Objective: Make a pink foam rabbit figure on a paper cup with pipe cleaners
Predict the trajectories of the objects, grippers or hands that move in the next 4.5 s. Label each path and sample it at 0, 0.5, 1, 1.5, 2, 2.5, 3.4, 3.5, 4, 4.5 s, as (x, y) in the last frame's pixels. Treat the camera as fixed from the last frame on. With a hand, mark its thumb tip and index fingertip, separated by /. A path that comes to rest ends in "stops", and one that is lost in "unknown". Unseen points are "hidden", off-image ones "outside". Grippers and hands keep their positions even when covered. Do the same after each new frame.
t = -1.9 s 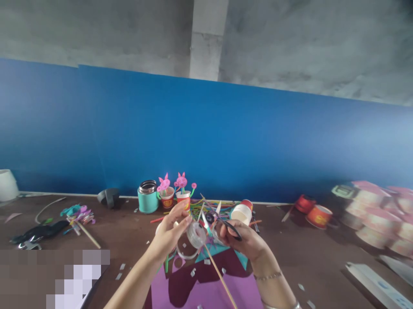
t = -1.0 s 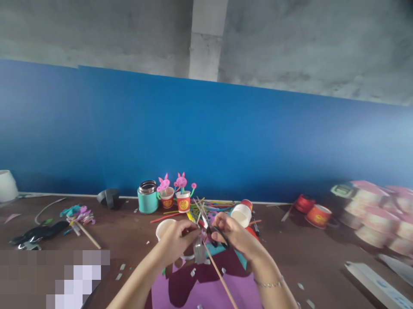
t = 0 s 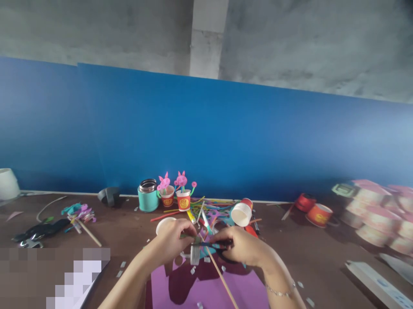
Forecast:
clear tape roll: (195, 254) (196, 255) (198, 258) (209, 253) stops
black-handled scissors: (218, 245) (219, 246) (219, 248) (218, 239) (218, 247) hidden hidden hidden (227, 256) (227, 256)
green pipe cleaner and straw piece: hidden hidden hidden (172, 264) (174, 264) (176, 241) (199, 239) (201, 235) (215, 237) (207, 231)
left hand: (190, 239)/(195, 239) (192, 239)/(197, 238) (192, 234)/(195, 233) (203, 223)/(200, 232) (201, 220)/(200, 233) (193, 214)/(192, 210) (204, 223)/(204, 236) (202, 225)/(200, 229) (201, 233)/(199, 233) (206, 225)/(207, 221)
right hand: (226, 256)/(207, 247) (225, 261)/(210, 251) (226, 261)/(214, 255) (224, 249)/(222, 240) (226, 255)/(221, 240) (214, 240)/(212, 238) (207, 213)/(205, 220) (211, 210)/(208, 218) (213, 218)/(210, 223) (219, 207)/(209, 207)

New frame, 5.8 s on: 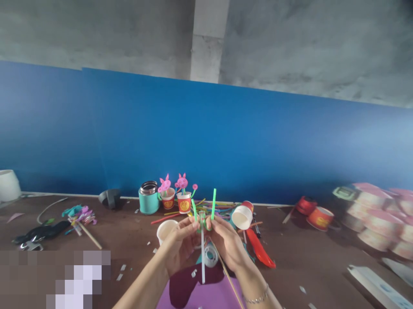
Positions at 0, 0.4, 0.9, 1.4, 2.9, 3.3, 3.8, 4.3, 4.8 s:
green pipe cleaner and straw piece: (203, 225) (202, 227) (201, 226) (203, 229) (213, 224) (211, 239) (208, 244) (205, 249) (201, 246)
red paper cup with gold emblem: (166, 233) (166, 233) (166, 233) (166, 233) hidden (193, 248) (188, 249) (189, 250) (186, 251)
left hand: (201, 223)/(201, 223) (201, 229)/(198, 231) (203, 229)/(200, 223) (197, 233)/(202, 237) unknown
right hand: (211, 218)/(210, 230) (203, 228)/(197, 220) (200, 231)/(199, 231) (201, 231)/(202, 222) (213, 215)/(212, 215) (201, 234)/(195, 234) (199, 239)/(190, 241) (195, 243)/(189, 247) (189, 247)/(186, 251)

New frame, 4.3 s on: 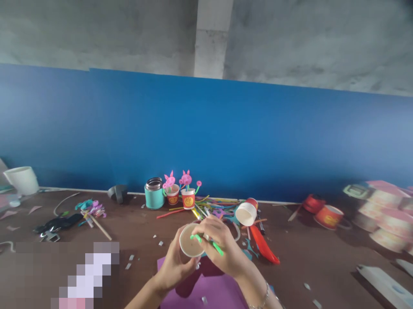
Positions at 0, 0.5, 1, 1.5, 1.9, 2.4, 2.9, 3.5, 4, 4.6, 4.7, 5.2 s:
green pipe cleaner and straw piece: (208, 242) (204, 240) (198, 242) (208, 254) (207, 249) (199, 251) (188, 232) (184, 240) (200, 254) (200, 260) (201, 260) (202, 265)
red paper cup with gold emblem: (192, 242) (189, 243) (189, 243) (195, 251) (194, 249) (194, 254) (187, 233) (184, 234) (195, 244) (195, 245) (196, 245) (198, 250)
left hand: (201, 253)/(196, 226) (202, 252)/(195, 226) (200, 254)/(195, 229) (198, 268)/(201, 239) (198, 264)/(200, 236) (203, 265)/(203, 235) (194, 244)/(183, 221) (192, 241)/(181, 222) (197, 254)/(192, 229) (194, 253)/(193, 229) (194, 253)/(194, 230) (201, 256)/(199, 233)
right hand: (199, 237)/(192, 240) (193, 240)/(190, 243) (196, 240)/(191, 248) (205, 254)/(205, 264) (203, 249)/(198, 260) (198, 247)/(194, 260) (189, 246)/(183, 245) (194, 231)/(191, 234) (200, 221)/(201, 215) (207, 239)/(203, 243) (207, 239)/(204, 244) (204, 236)/(204, 244)

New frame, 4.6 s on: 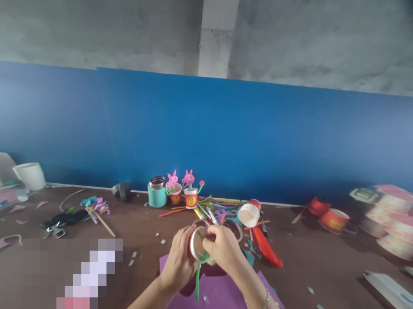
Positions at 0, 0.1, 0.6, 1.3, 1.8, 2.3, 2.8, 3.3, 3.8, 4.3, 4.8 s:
green pipe cleaner and straw piece: (202, 260) (203, 260) (205, 264) (186, 241) (191, 233) (196, 240) (198, 241) (201, 239) (185, 220) (193, 225) (202, 220)
red paper cup with gold emblem: (197, 245) (198, 245) (200, 250) (195, 239) (195, 239) (200, 251) (202, 254) (202, 252) (190, 234) (194, 242) (198, 236)
left hand: (197, 252)/(196, 229) (197, 252)/(197, 230) (203, 256)/(201, 233) (205, 255)/(202, 229) (204, 253)/(203, 232) (206, 267)/(211, 237) (207, 270)/(214, 244) (206, 266)/(213, 241) (191, 237)/(198, 227) (195, 244)/(203, 232) (192, 235)/(193, 219)
right hand: (209, 239)/(206, 243) (210, 239)/(207, 244) (207, 236)/(206, 244) (203, 223)/(202, 229) (219, 211)/(217, 210) (203, 235)/(199, 236) (204, 243)/(200, 246) (206, 235)/(201, 229) (217, 216)/(215, 223) (211, 213)/(206, 217) (205, 221)/(206, 228)

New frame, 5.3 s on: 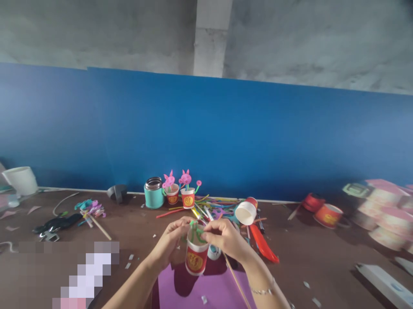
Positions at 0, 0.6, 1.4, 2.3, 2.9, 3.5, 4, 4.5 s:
green pipe cleaner and straw piece: (197, 232) (200, 231) (205, 228) (208, 231) (206, 231) (205, 232) (196, 222) (203, 210)
red paper cup with gold emblem: (197, 253) (201, 246) (205, 251) (209, 256) (204, 245) (201, 248) (198, 238) (202, 223)
left hand: (191, 224)/(192, 230) (197, 218)/(202, 218) (197, 219)/(205, 219) (207, 229)/(210, 242) (200, 227)/(202, 240) (200, 225)/(202, 236) (190, 211)/(197, 218) (209, 236)/(200, 207)
right hand: (201, 235)/(202, 242) (204, 229)/(202, 232) (208, 223)/(205, 230) (207, 229)/(204, 236) (207, 229)/(206, 233) (208, 227)/(206, 230) (196, 245)/(195, 220) (202, 226)/(205, 205)

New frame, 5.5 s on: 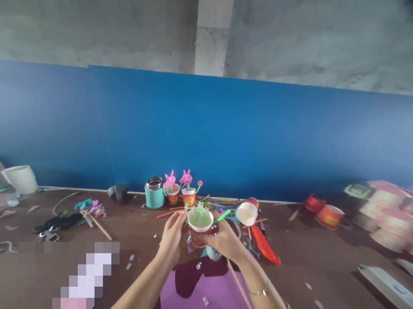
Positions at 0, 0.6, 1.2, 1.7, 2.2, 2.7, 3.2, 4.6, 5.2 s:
green pipe cleaner and straw piece: (201, 213) (201, 215) (201, 224) (197, 209) (181, 213) (180, 218) (194, 230) (190, 242) (176, 229)
red paper cup with gold emblem: (200, 227) (202, 229) (199, 245) (196, 225) (179, 224) (179, 227) (191, 239) (188, 249) (177, 242)
left hand: (188, 211)/(189, 213) (190, 211)/(198, 208) (198, 217)/(199, 215) (197, 218)/(197, 207) (184, 222)/(175, 209) (179, 228)/(173, 213) (178, 234)/(179, 232) (188, 239)/(189, 240) (172, 227)/(173, 223)
right hand: (196, 235)/(197, 217) (198, 241)/(199, 223) (195, 247)/(191, 230) (201, 230)/(201, 217) (207, 243)/(204, 235) (221, 256)/(209, 232) (180, 252)/(186, 230) (180, 263)/(180, 246) (195, 253)/(192, 239)

